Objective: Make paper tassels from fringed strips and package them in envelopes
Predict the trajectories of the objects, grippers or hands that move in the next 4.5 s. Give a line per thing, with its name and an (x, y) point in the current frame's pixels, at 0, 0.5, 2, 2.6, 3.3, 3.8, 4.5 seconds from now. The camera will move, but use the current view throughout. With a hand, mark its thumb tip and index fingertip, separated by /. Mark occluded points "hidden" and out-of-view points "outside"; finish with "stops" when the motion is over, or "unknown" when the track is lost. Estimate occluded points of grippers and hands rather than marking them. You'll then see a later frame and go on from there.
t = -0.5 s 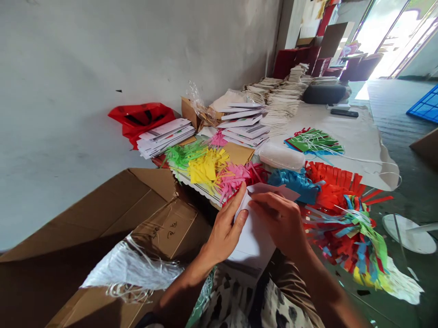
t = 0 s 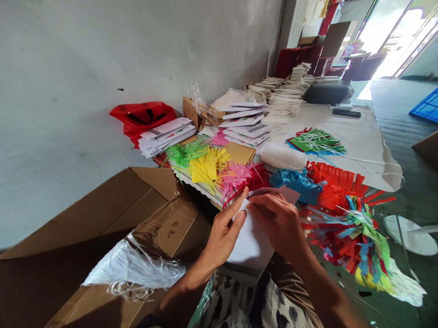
white printed tassel package: (251, 233) (247, 235) (245, 222) (249, 223) (251, 236) (245, 231) (245, 230)
left hand: (244, 212)/(246, 191) (240, 212)/(241, 194) (213, 195)/(214, 195) (218, 199)/(218, 201) (227, 195)/(229, 195) (223, 195)/(226, 192) (227, 194)/(229, 197)
right hand: (249, 205)/(246, 205) (247, 207)/(247, 207) (271, 210)/(276, 190) (277, 199)/(274, 202) (270, 202)/(267, 203) (263, 209)/(263, 205) (263, 214)/(262, 209)

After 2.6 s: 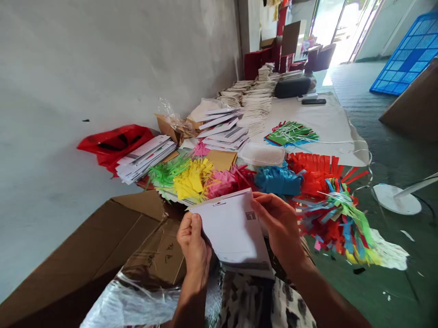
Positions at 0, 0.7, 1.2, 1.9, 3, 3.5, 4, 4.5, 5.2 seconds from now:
white printed tassel package: (233, 232) (240, 244) (235, 240) (235, 238) (245, 266) (246, 265) (246, 262) (247, 262) (251, 271)
left hand: (199, 215)/(202, 216) (209, 208)/(212, 207) (206, 208)/(210, 203) (211, 206)/(215, 208) (219, 219)/(225, 218) (218, 216)/(226, 210) (235, 221)/(234, 226) (242, 222)/(239, 218) (246, 240)/(229, 208)
right hand: (253, 202)/(253, 206) (253, 205)/(252, 206) (249, 213)/(249, 208) (249, 218)/(250, 212) (266, 222)/(255, 221) (267, 220)/(255, 220) (253, 228)/(248, 217) (253, 220)/(255, 226) (248, 233)/(253, 232)

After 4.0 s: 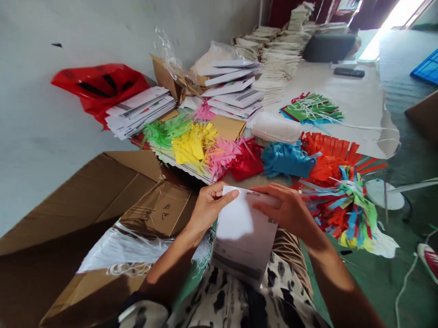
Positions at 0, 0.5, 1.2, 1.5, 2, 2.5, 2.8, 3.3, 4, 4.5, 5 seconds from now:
white printed tassel package: (244, 233) (244, 233) (246, 241) (248, 251) (245, 253) (247, 251) (249, 252) (245, 250) (242, 251) stops
left hand: (239, 194)/(235, 198) (245, 196)/(241, 191) (246, 213)/(231, 180) (247, 224)/(230, 183) (247, 231)/(235, 192) (250, 230)/(242, 199) (251, 232)/(245, 202) (244, 210)/(240, 211) (239, 212)/(234, 211) (239, 215)/(236, 212) (238, 222)/(234, 217)
right hand: (256, 203)/(252, 192) (255, 196)/(256, 202) (248, 207)/(252, 206) (249, 211)/(256, 216) (247, 215)/(254, 215) (251, 213)/(257, 217) (253, 218)/(261, 221) (251, 220)/(259, 221) (258, 221)/(264, 228) (254, 220)/(263, 225) (257, 219)/(261, 230)

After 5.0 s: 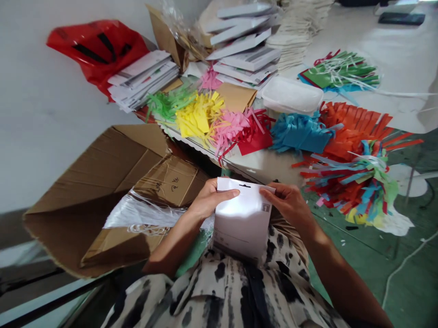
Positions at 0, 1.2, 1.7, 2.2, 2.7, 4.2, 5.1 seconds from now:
white printed tassel package: (242, 220) (246, 217) (239, 217) (251, 174) (250, 184) (254, 177) (254, 177)
tan glossy sticker sheet: (236, 97) (236, 97) (236, 97) (236, 97) (236, 97) (231, 68) (225, 88)
left hand: (240, 192)/(237, 188) (232, 174)/(235, 178) (223, 169)/(228, 171) (258, 139)/(264, 122) (257, 146)/(266, 144) (180, 25)/(189, 31) (157, 63)/(168, 44)
right hand: (260, 190)/(264, 201) (259, 185)/(255, 187) (263, 182)/(259, 183) (281, 129)/(283, 124) (275, 147)/(268, 149) (243, 59)/(246, 44) (235, 58)/(260, 48)

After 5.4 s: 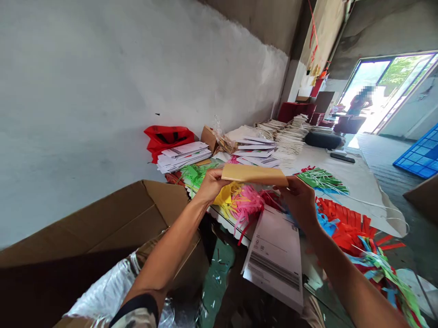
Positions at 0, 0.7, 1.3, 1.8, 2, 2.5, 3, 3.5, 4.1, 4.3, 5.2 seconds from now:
white printed tassel package: (275, 255) (275, 255) (275, 255) (275, 255) (275, 255) (275, 255) (275, 255) (275, 255) (275, 255) (275, 255) (282, 249)
tan glossy sticker sheet: (254, 176) (241, 176) (233, 198) (232, 199) (230, 199) (228, 200) (229, 208) (232, 215) (232, 220) (233, 218) (246, 256)
left hand: (240, 181)/(237, 177) (227, 181)/(222, 183) (219, 175)/(224, 175) (222, 185)/(224, 179) (219, 186)/(221, 180) (211, 186)/(214, 188) (219, 190)/(220, 184) (234, 196)/(235, 193) (234, 196)/(235, 196) (233, 190)/(231, 191) (266, 220)/(268, 223)
right hand: (276, 185)/(277, 182) (260, 194)/(262, 187) (258, 179)/(261, 187) (256, 179)/(262, 185) (252, 177)/(257, 184) (246, 177)/(249, 186) (248, 182)/(250, 188) (243, 194)/(233, 192) (245, 198)/(237, 198) (252, 194)/(248, 195) (281, 212)/(281, 215)

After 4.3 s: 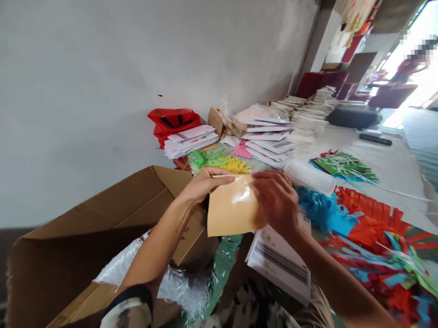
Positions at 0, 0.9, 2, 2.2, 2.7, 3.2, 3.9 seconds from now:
white printed tassel package: (281, 251) (288, 242) (290, 246) (290, 245) (288, 245) (282, 247) (283, 240)
tan glossy sticker sheet: (236, 206) (258, 226) (259, 231) (259, 229) (258, 229) (260, 225) (259, 179)
left hand: (235, 178)/(233, 179) (273, 209)/(275, 212) (272, 207)/(272, 210) (272, 206)/(272, 210) (272, 205)/(273, 209) (276, 199)/(276, 202) (260, 161)/(258, 163)
right hand: (256, 184)/(251, 186) (291, 200)/(290, 203) (288, 206)/(287, 206) (288, 206)/(288, 202) (293, 205)/(283, 203) (291, 216)/(280, 205) (290, 189)/(289, 176)

